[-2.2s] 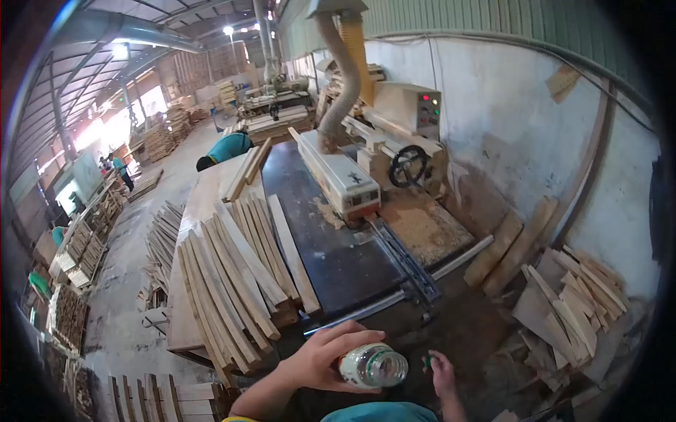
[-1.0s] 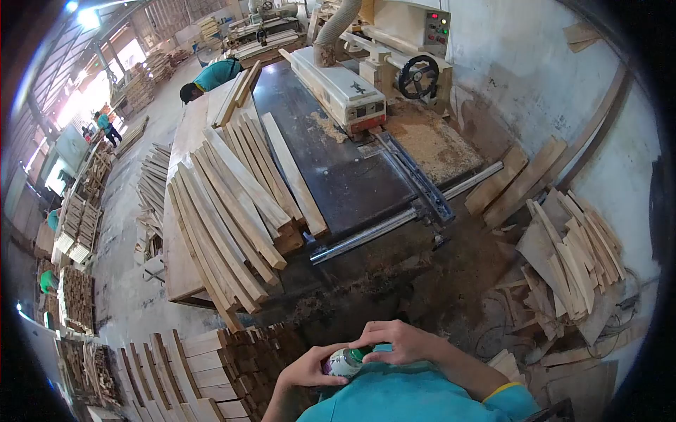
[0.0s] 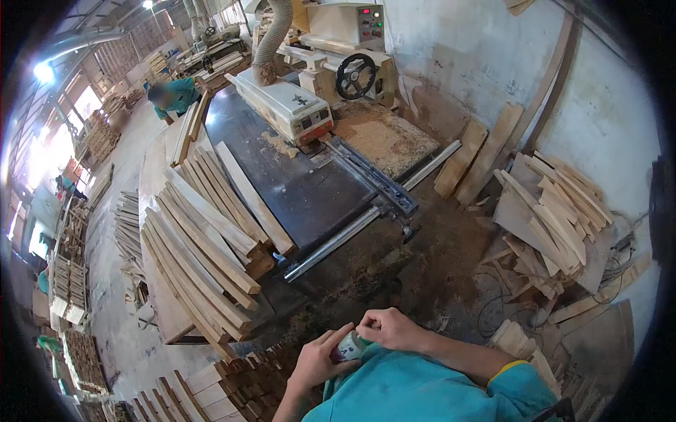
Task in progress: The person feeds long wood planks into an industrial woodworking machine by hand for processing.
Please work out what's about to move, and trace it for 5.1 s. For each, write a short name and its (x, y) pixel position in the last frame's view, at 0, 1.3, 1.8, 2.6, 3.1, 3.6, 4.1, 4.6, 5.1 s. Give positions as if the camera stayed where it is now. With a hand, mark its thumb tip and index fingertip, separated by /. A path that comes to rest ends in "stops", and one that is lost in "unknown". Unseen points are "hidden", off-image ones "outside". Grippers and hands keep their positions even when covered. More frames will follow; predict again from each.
small plastic drink bottle: (348, 347) (370, 318) (373, 320) (453, 331) (545, 353) (546, 389) (532, 389) hidden hidden
green bottle cap: (360, 338) (382, 308) (385, 311) (462, 331) (548, 360) (548, 394) (537, 393) hidden hidden
left hand: (361, 363)/(353, 327) (319, 382)/(311, 332) (291, 391)/(278, 345) (361, 386)/(374, 342) (529, 352)/(535, 316) (581, 333)/(574, 309) (485, 359)/(487, 349) (431, 382)/(423, 372) (362, 401)/(356, 396)
right hand: (358, 335)/(364, 331) (373, 315)/(378, 303) (377, 321)/(381, 308) (456, 337)/(463, 323) (544, 362)/(550, 356) (547, 391)/(550, 395) (538, 391)/(539, 392) (499, 362)/(493, 361) (473, 330)/(471, 330)

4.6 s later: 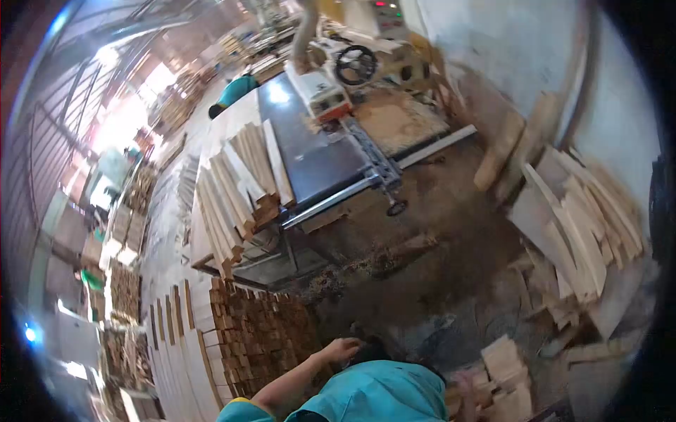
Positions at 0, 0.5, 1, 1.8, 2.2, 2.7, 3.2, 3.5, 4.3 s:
long wooden plank: (278, 164) (278, 164) (278, 164) (270, 156) (283, 162) (320, 174) (355, 159) (355, 147) (325, 115)
left hand: (360, 349)/(361, 339) (311, 349)/(311, 345) (282, 321)/(287, 324) (274, 332)/(279, 336) (286, 323)/(290, 326) (307, 219)/(312, 221) (368, 182)/(357, 175) (372, 177)/(358, 171) (351, 148)/(339, 145)
right hand: (462, 374)/(457, 370) (429, 319)/(430, 319) (371, 255)/(374, 253) (274, 200)/(284, 182) (310, 198)/(302, 201) (380, 238)/(368, 239) (420, 252)/(406, 254) (422, 246)/(411, 251) (389, 206)/(387, 208)

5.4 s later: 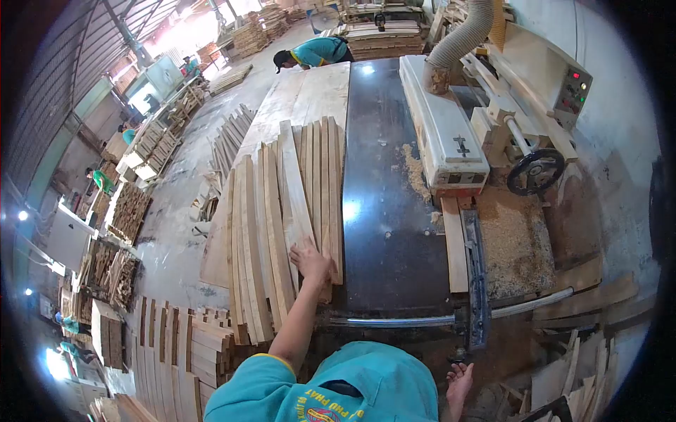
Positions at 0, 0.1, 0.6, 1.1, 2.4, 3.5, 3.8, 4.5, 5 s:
long wooden plank: (295, 192) (295, 192) (347, 209) (374, 230) (441, 308) (459, 284) (460, 275) (455, 250) (451, 231)
left hand: (321, 250)/(306, 239) (320, 252)/(306, 238) (334, 259)/(342, 248) (363, 273)/(387, 270) (440, 333)/(439, 309) (464, 273)/(449, 250) (462, 251)/(450, 233) (348, 285)/(365, 286) (340, 281)/(350, 278)
right hand: (474, 364)/(461, 365) (474, 363)/(461, 365) (452, 355)/(444, 357) (420, 335)/(417, 329) (449, 416)/(449, 412) (453, 381)/(448, 379) (464, 353)/(442, 363) (463, 307)/(446, 316) (437, 327)/(427, 336)

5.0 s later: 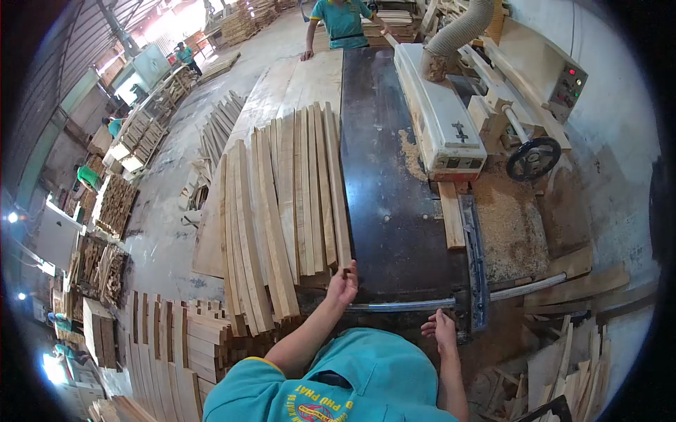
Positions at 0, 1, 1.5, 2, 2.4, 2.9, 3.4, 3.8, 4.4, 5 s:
long wooden plank: (337, 185) (394, 247) (450, 295) (472, 295) (472, 275) (471, 255) (456, 231) stops
long wooden plank: (324, 184) (324, 184) (324, 184) (324, 184) (324, 184) (324, 184) (324, 184) (324, 184) (343, 197) (363, 221)
left hand: (340, 265)/(352, 262) (401, 279)/(393, 272) (446, 319)/(445, 297) (463, 320)/(463, 298) (463, 282)/(451, 258) (461, 237)/(447, 216) (399, 257)/(401, 257) (325, 264)/(344, 264) (364, 271)/(368, 272) (395, 313)/(398, 315)
right hand: (440, 310)/(430, 319) (445, 342)/(443, 337) (455, 404)/(453, 399) (461, 406)/(463, 399) (460, 376)/(465, 368) (463, 336)/(444, 343) (458, 315)/(442, 321) (450, 329)/(435, 333) (443, 324)/(429, 327) (402, 294)/(400, 285)

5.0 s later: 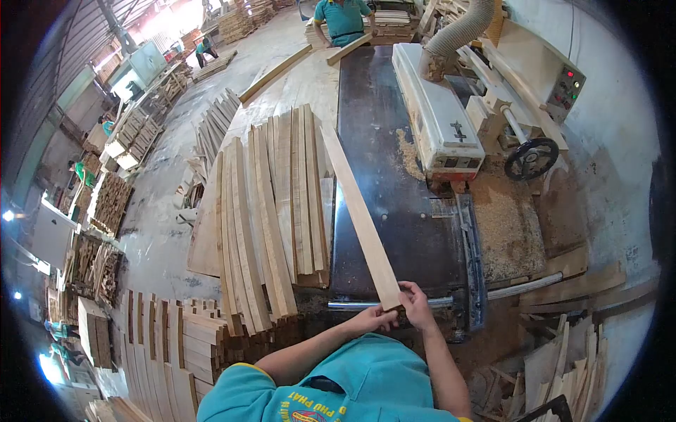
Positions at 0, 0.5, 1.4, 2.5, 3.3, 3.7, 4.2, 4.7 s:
long wooden plank: (361, 219) (414, 270) (492, 299) (496, 258) (426, 225) stops
long wooden plank: (315, 188) (315, 188) (315, 188) (315, 188) (315, 188) (313, 189) (314, 187) (330, 189)
left hand: (394, 312)/(396, 314) (414, 292)/(406, 273) (460, 322)/(462, 294) (457, 233)/(442, 215) (317, 277)/(334, 272) (318, 270)/(327, 260) (318, 266)/(328, 259) (342, 261)/(349, 261)
right hand: (401, 293)/(399, 284) (459, 361)/(459, 357) (459, 403)/(462, 396) (461, 328)/(441, 334) (447, 319)/(430, 325) stops

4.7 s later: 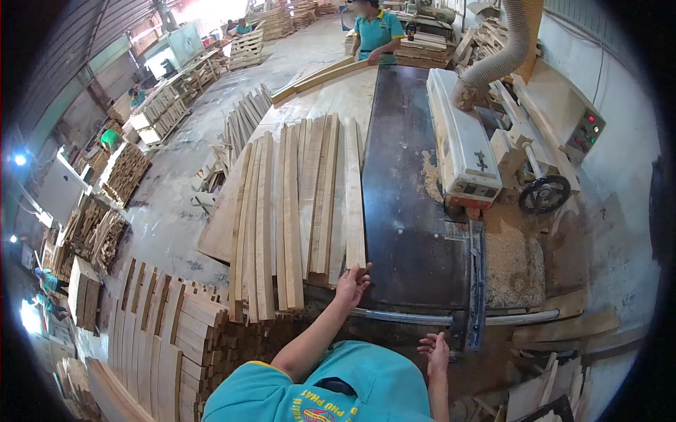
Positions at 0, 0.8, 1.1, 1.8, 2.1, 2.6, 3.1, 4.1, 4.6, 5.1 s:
long wooden plank: (354, 196) (386, 242) (408, 276) (471, 311) (474, 306) (471, 280) (467, 270) (458, 221) (458, 221) hidden
long wooden plank: (328, 193) (328, 193) (328, 193) (328, 193) (328, 193) (328, 193) (328, 193) (331, 194) (337, 193) (368, 215)
left hand: (356, 264)/(363, 266) (399, 325)/(396, 323) (415, 303)/(405, 286) (451, 348)/(457, 325) (457, 337)/(456, 312) (467, 293)/(453, 268) (463, 258)/(454, 239) (317, 265)/(331, 267) (331, 264)/(337, 264) (386, 299)/(388, 300)
right hand: (445, 333)/(429, 336) (416, 329)/(419, 321) (442, 373)/(445, 370) (442, 417)/(443, 415) (441, 411)/(446, 406) (449, 375)/(447, 373) (462, 338)/(445, 342) (431, 334)/(421, 340) (433, 339)/(422, 344) (415, 313)/(412, 310)

